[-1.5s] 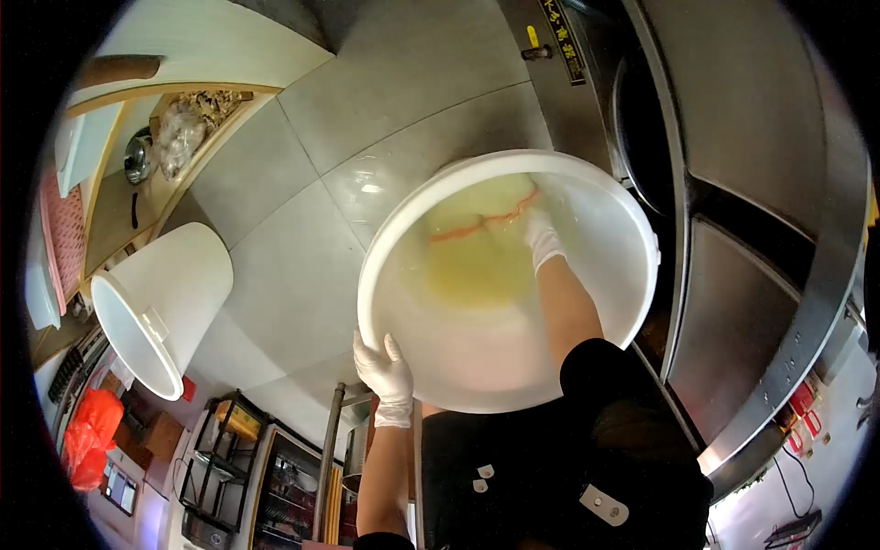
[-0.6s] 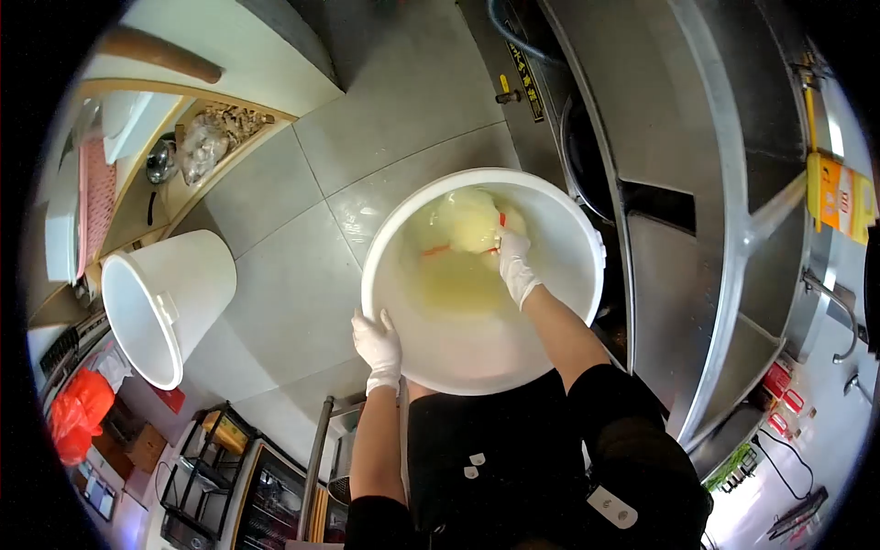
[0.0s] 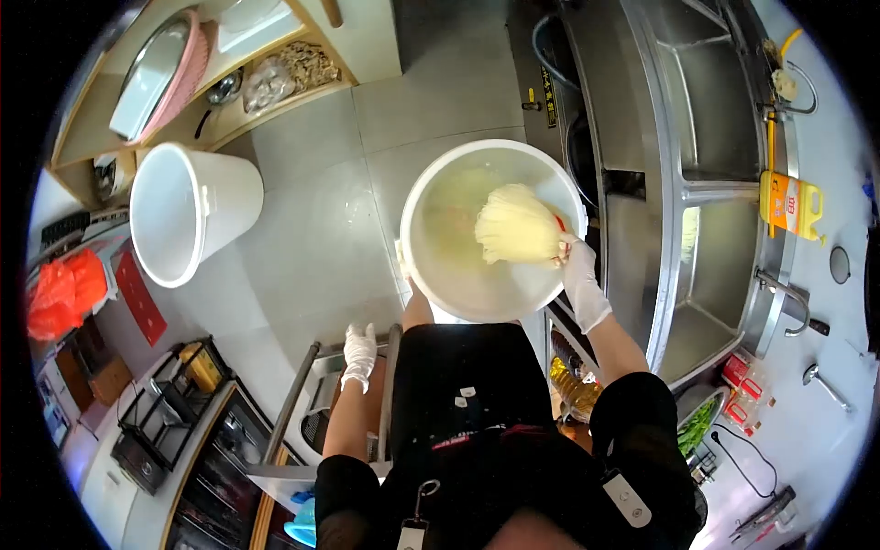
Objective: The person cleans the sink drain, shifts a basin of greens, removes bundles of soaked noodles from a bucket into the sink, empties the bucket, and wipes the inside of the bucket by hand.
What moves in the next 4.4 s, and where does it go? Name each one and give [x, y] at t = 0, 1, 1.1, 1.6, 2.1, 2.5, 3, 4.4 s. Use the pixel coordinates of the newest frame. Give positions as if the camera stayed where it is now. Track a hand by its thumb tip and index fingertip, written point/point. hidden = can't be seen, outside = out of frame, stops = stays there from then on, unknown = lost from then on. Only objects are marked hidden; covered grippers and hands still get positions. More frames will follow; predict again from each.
noodle bundle tied with red string: [521, 225] [554, 261] [555, 261] [539, 265] [498, 248] [535, 284] [770, 378] hidden
left hand: [370, 326]/[356, 324] [349, 353]/[347, 354] [349, 356]/[346, 356] [353, 355]/[348, 354] [348, 352]/[351, 353] [341, 335]/[342, 336] [441, 267]/[434, 267] [412, 236]/[395, 231]
right hand: [562, 235]/[566, 243] [615, 289]/[614, 292] [613, 287]/[612, 290] [592, 287]/[590, 284] [536, 264]/[531, 256] [606, 300]/[611, 315] [816, 404]/[807, 411] [471, 211]/[463, 210]

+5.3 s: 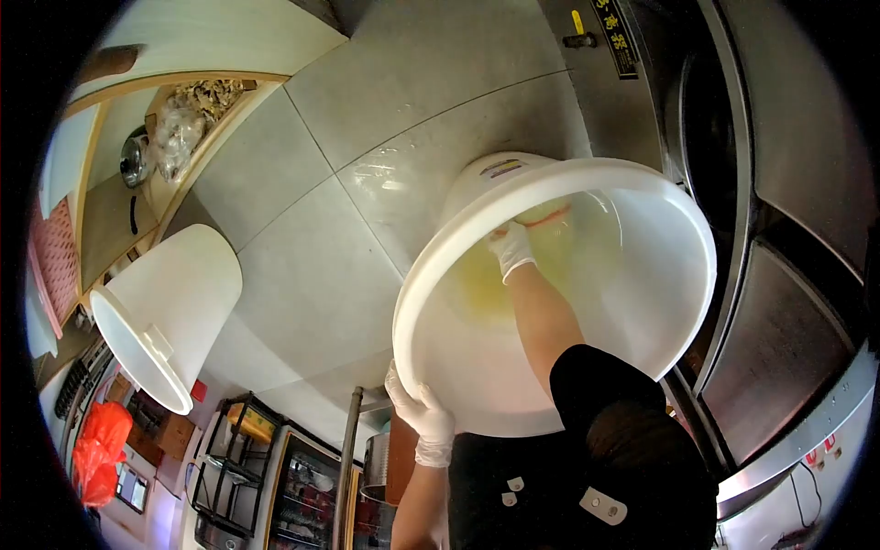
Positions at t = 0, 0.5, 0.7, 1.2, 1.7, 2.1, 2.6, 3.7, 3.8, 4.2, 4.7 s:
white plastic bucket: [550, 291] [561, 308] [563, 314] [569, 332] stops
noodle bundle tied with red string: [498, 254] [494, 230] [512, 239] [593, 340] [646, 450] [650, 479] [644, 465] outside outside hidden [831, 345]
left hand: [421, 382]/[398, 362] [424, 378]/[395, 367] [425, 378]/[393, 371] [407, 469]/[387, 455] [399, 480]/[397, 470] [404, 489]/[405, 476] [397, 492]/[399, 480] [379, 486]/[385, 479] [393, 487]/[397, 476] [523, 490]/[513, 474] [455, 477]/[435, 462]
right hand: [488, 230]/[487, 224] [533, 243]/[527, 248] [561, 267]/[552, 268] [650, 389]/[637, 386] [705, 510]/[691, 511] outside/[697, 548] outside/[690, 540] unknown

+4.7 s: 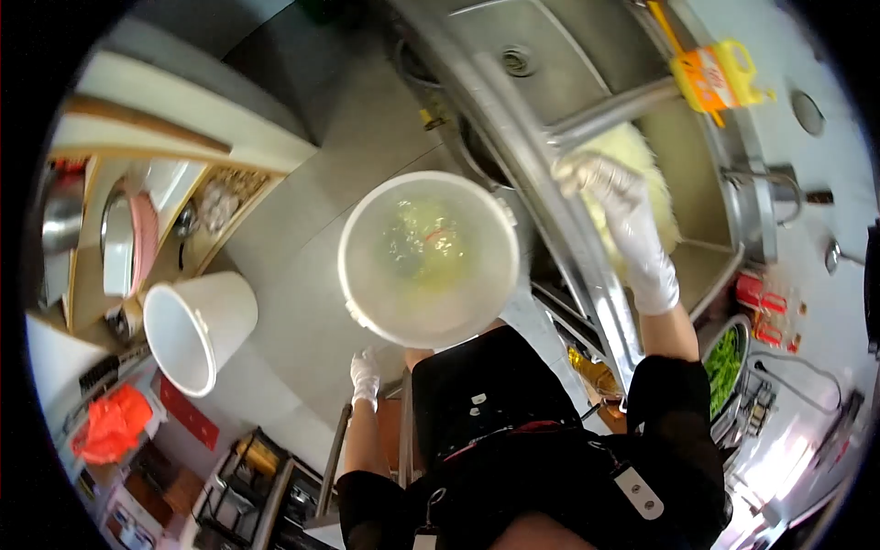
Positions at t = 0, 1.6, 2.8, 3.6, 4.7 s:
noodle bundle tied with red string: [430, 241] [428, 232] [436, 300] [432, 298] [426, 297]
left hand: [371, 346]/[364, 349] [354, 291]/[344, 298] [351, 395]/[352, 397] [349, 390]/[352, 390] [345, 389]/[348, 389]
right hand: [568, 177]/[558, 175] [441, 231]/[438, 230] [468, 304]/[472, 308] [464, 302]/[468, 307] [453, 305]/[455, 306]

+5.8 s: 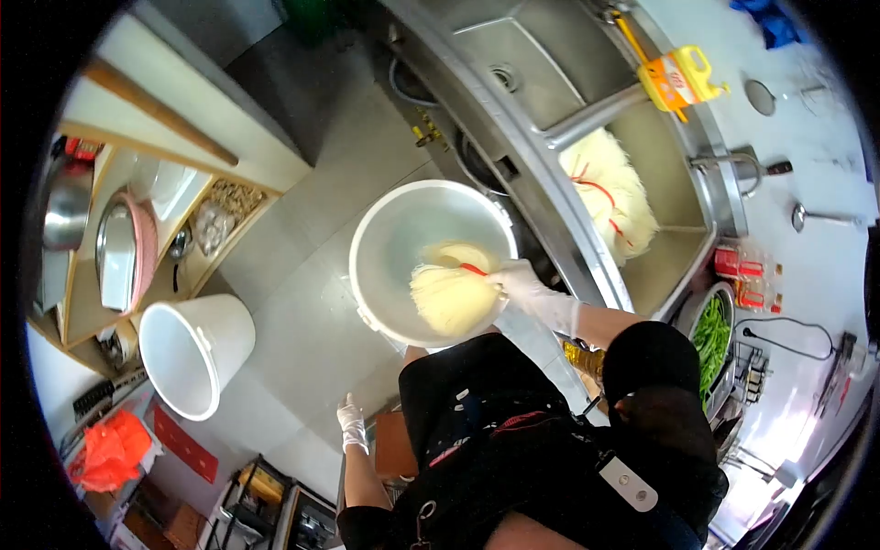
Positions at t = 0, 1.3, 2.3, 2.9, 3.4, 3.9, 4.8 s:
white plastic bucket: [432, 263] [432, 263] [428, 264] [376, 279] [307, 294] [299, 294] [286, 298]
noodle bundle tied with red string: [455, 289] [616, 193] hidden hidden hidden hidden hidden
left hand: [348, 391]/[352, 394] [406, 373]/[401, 377] [362, 290]/[353, 290] [324, 336]/[323, 335] [286, 367]/[286, 369] [270, 358]/[272, 364] [270, 359]/[270, 367]
right hand: [488, 279]/[490, 278] [541, 288]/[535, 279] [494, 285]/[486, 288] [447, 270]/[444, 271] [359, 247]/[368, 246] [342, 246]/[354, 242] [310, 252]/[328, 252]

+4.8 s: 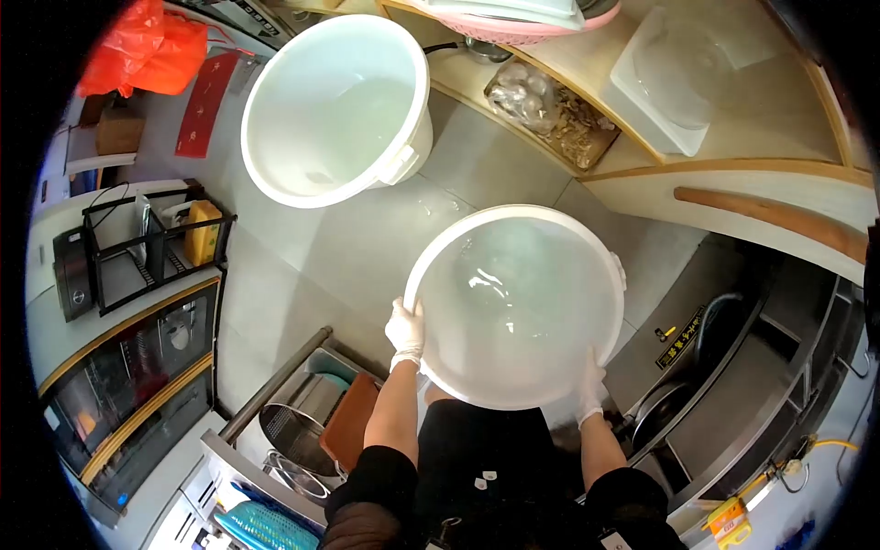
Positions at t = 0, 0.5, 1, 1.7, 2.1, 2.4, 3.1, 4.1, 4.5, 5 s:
white plastic bucket: [514, 307] [514, 299] [483, 283] [335, 243] [292, 180] [271, 147] [250, 126] [245, 119] [228, 113] [223, 107]
left hand: [418, 301]/[402, 300] [414, 287]/[402, 287] [370, 272]/[365, 277] [241, 189]/[264, 214] [240, 142]/[262, 159] [275, 132]/[294, 148] [260, 108]/[283, 131] [275, 98]/[284, 106] [258, 112]/[268, 118] [254, 129]/[264, 136]
right hand: [591, 345]/[585, 351] [586, 347]/[578, 342] [584, 360]/[583, 359] [530, 452]/[546, 422] [365, 325]/[407, 325] [158, 151]/[201, 184] [158, 92]/[185, 122] [183, 26]/[206, 44] [177, 15]/[197, 25] [177, 7]/[195, 15]

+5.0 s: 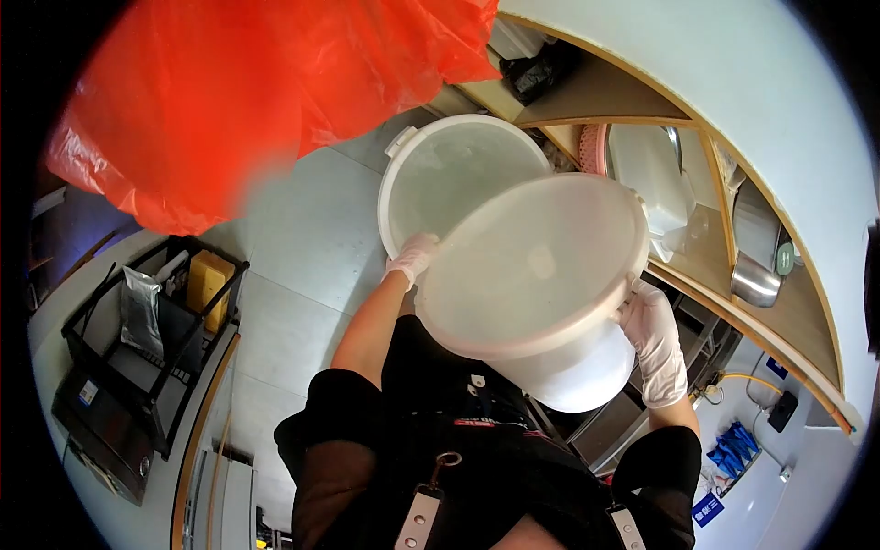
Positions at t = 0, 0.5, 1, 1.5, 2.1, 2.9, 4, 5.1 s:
white plastic bucket: [536, 289] [534, 286] [532, 286] [529, 286] [533, 290] [585, 349] [644, 419] [678, 413]
left hand: [440, 244]/[436, 245] [434, 262]/[421, 266] [427, 264]/[417, 268] [424, 263]/[416, 265] [432, 273]/[423, 278] [488, 301]/[479, 297] [658, 405]/[662, 401] [686, 418]/[690, 410]
right hand: [635, 277]/[616, 267] [624, 243]/[609, 239] [600, 204]/[587, 203] [587, 198]/[574, 198] [607, 231]/[590, 228] [636, 416]/[631, 413] [618, 448]/[619, 449] [693, 369]/[692, 366]

